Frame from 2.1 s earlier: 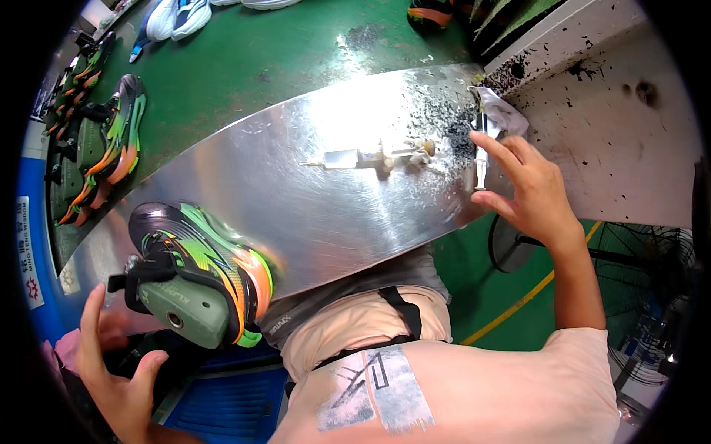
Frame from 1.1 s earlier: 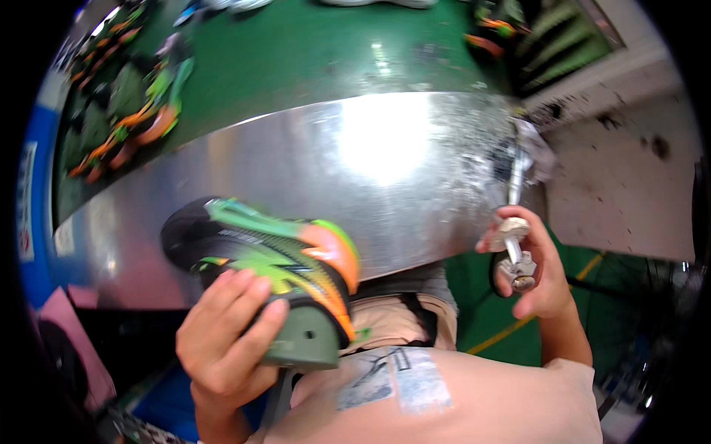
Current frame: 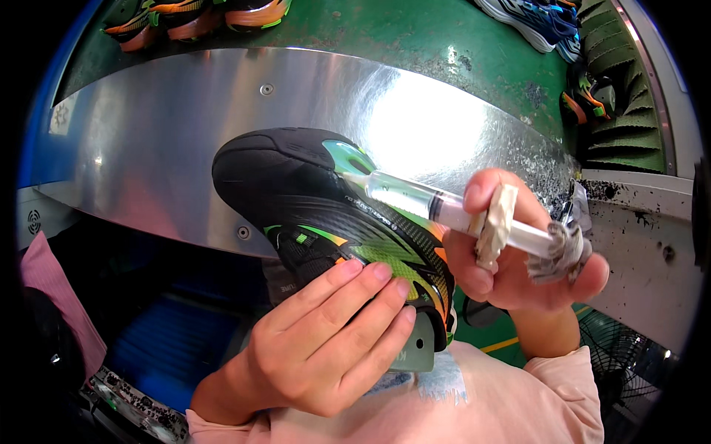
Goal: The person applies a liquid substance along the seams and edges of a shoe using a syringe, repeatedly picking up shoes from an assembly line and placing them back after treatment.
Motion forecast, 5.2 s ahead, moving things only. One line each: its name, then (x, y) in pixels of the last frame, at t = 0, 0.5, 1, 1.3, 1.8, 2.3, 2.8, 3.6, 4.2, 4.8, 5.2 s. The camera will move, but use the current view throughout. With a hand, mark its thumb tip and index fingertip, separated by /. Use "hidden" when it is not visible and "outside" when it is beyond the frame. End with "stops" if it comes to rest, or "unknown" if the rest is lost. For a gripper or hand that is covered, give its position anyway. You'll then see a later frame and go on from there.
clear syringe with taped grip: (461, 215) (494, 284) (503, 314) (512, 311) (506, 302) (496, 289) (498, 293) (494, 318) (511, 309) (500, 286) (488, 272)
black, green and orange sneaker: (333, 228) (325, 240) (321, 247) (334, 235) (332, 229) (346, 224) (357, 221) (356, 208) (347, 220) (367, 231) (401, 191)
left hand: (379, 328)/(398, 315) (348, 338)/(368, 329) (341, 334)/(361, 326) (351, 329)/(371, 320) (352, 333)/(371, 320) (372, 334)/(392, 321) (404, 333)/(412, 315) (418, 319)/(430, 297) (387, 321)/(401, 304) (353, 304)/(392, 276) (349, 206)/(423, 93)
right hand: (648, 264)/(452, 189) (614, 337)/(499, 276) (629, 379)/(507, 300) (644, 384)/(511, 294) unknown

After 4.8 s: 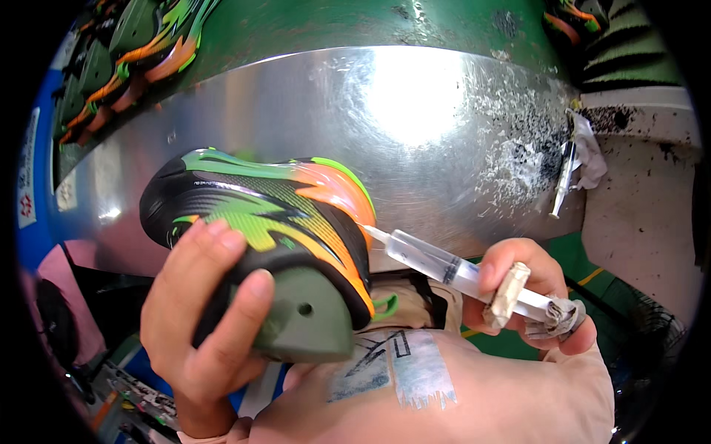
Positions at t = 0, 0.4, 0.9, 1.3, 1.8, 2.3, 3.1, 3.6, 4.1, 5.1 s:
clear syringe with taped grip: (467, 277) (430, 262) (478, 244) (489, 159) (373, 181) (495, 139) (533, 153) (431, 173) (407, 208) (502, 133)
black, green and orange sneaker: (267, 228) (275, 180) (271, 183) (249, 211) (257, 201) (250, 217) (244, 211) outside outside (553, 1)
black, green and orange sneaker: (163, 33) (163, 33) (163, 33) (163, 33) (163, 33) (163, 33) (163, 33) (163, 33) (163, 33) (299, 39)
left hand: (256, 305)/(268, 278) (220, 210)/(243, 70) (221, 216)/(265, 110) (231, 297)/(224, 299) (257, 292)/(251, 303) (226, 290)/(152, 259) (222, 292)/(176, 224) outside outside (257, 36)/(230, 25)
right hand: (619, 346)/(456, 262) (518, 387)/(405, 242) (470, 347)/(454, 209) (438, 373)/(495, 120) (356, 314)/(364, 164) (461, 185)/(494, 118) (480, 216)/(525, 134) (388, 220)/(433, 158) (358, 252)/(405, 196) (483, 145)/(507, 107)

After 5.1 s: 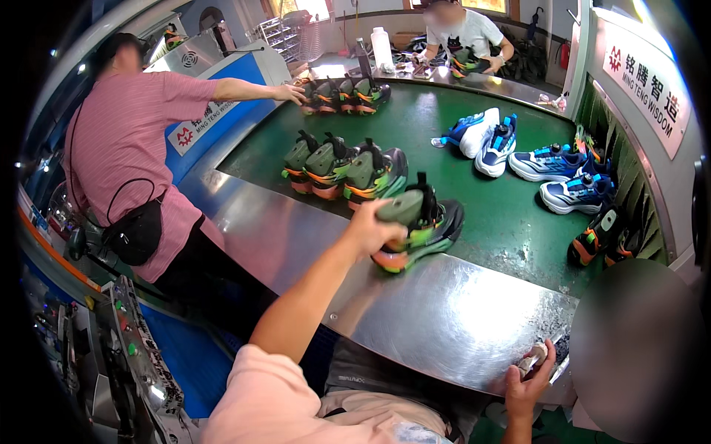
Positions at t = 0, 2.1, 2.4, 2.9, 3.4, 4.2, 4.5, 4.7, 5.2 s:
clear syringe with taped grip: (533, 359) (472, 360) (496, 378) (506, 423) (491, 413) (487, 379) (479, 374) (473, 372) (462, 368)
black, green and orange sneaker: (420, 230) (398, 345) (400, 350) (379, 362) (382, 362) (408, 351) (411, 351) (408, 350) (415, 344)
left hand: (396, 210)/(383, 187) (399, 423)/(418, 414) (391, 424)/(407, 416) (354, 422)/(366, 423) (358, 423)/(374, 422) (391, 429)/(406, 426) (392, 430)/(409, 427) (388, 429)/(406, 425) (399, 428)/(415, 422)
right hand: (512, 364)/(549, 336) (584, 378)/(469, 342) (615, 390)/(491, 364) unknown

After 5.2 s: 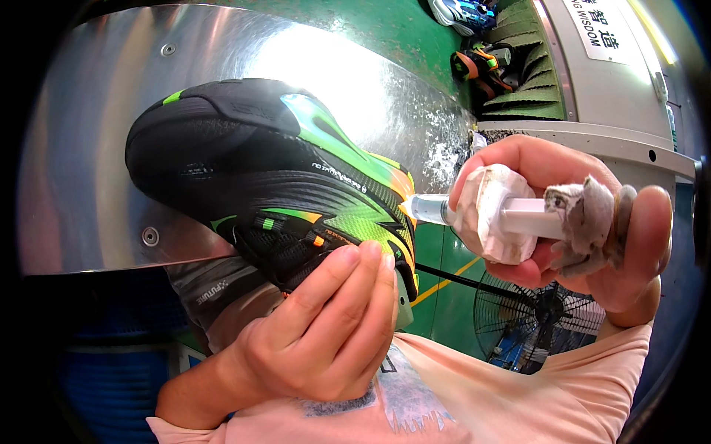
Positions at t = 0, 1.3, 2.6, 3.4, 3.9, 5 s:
clear syringe with taped grip: (472, 213) (473, 221) (435, 163) stops
syringe with black liquid: (476, 168) (476, 168) (476, 168) (489, 193) (392, 117) (445, 273)
black, green and orange sneaker: (278, 183) (225, 216) (159, 147) (228, 213) (274, 211) (236, 259)
left hand: (369, 304)/(380, 286) (320, 290)/(326, 263) unknown

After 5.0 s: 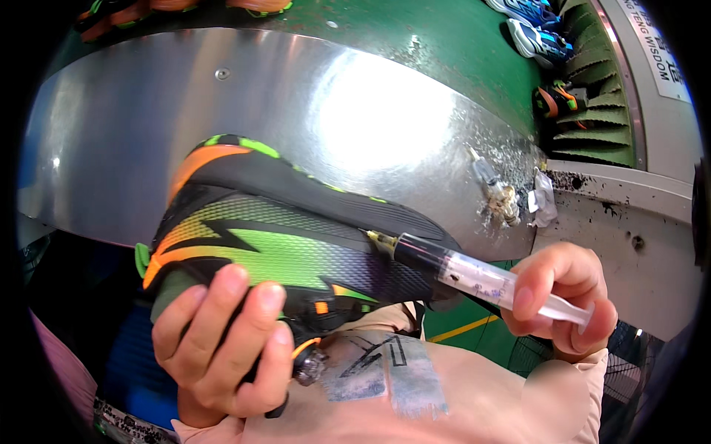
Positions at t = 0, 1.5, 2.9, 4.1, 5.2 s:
syringe with black liquid: (478, 277) (567, 193) (414, 298) (525, 197) (522, 217)
black, green and orange sneaker: (306, 239) (323, 184) (376, 188) (486, 37) hidden
left hand: (273, 333)/(280, 334) (270, 263)/(183, 127) (305, 197)/(239, 162) (468, 26)/outside (518, 67)/(529, 12)
right hand: (647, 312)/(513, 291) (544, 269)/(462, 231) (389, 410)/(393, 337) (427, 244)/(452, 209) (452, 254)/(471, 225)

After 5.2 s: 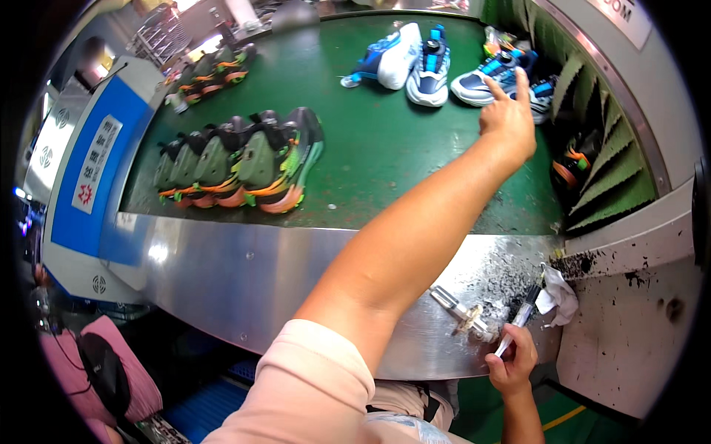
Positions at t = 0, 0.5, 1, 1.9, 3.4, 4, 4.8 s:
syringe with black liquid: (517, 324) (524, 298) (548, 255) (499, 318) (299, 342) (250, 354) (370, 392)
black, green and orange sneaker: (280, 161) (296, 158) (292, 253) (287, 372) (286, 361) (291, 361) (291, 366)
left hand: (524, 142)/(508, 72) (306, 161)/(290, 147) (291, 257)/(286, 221) (260, 395)/(262, 389) (283, 390)/(286, 383) (299, 410)/(305, 405) (269, 402)/(276, 397)
right hand: (480, 359)/(504, 328) (487, 312)/(500, 287) (513, 238)/(509, 226) (640, 312)/(523, 315) (363, 283)/(295, 330) (197, 355)/(277, 356) outside/(395, 403)

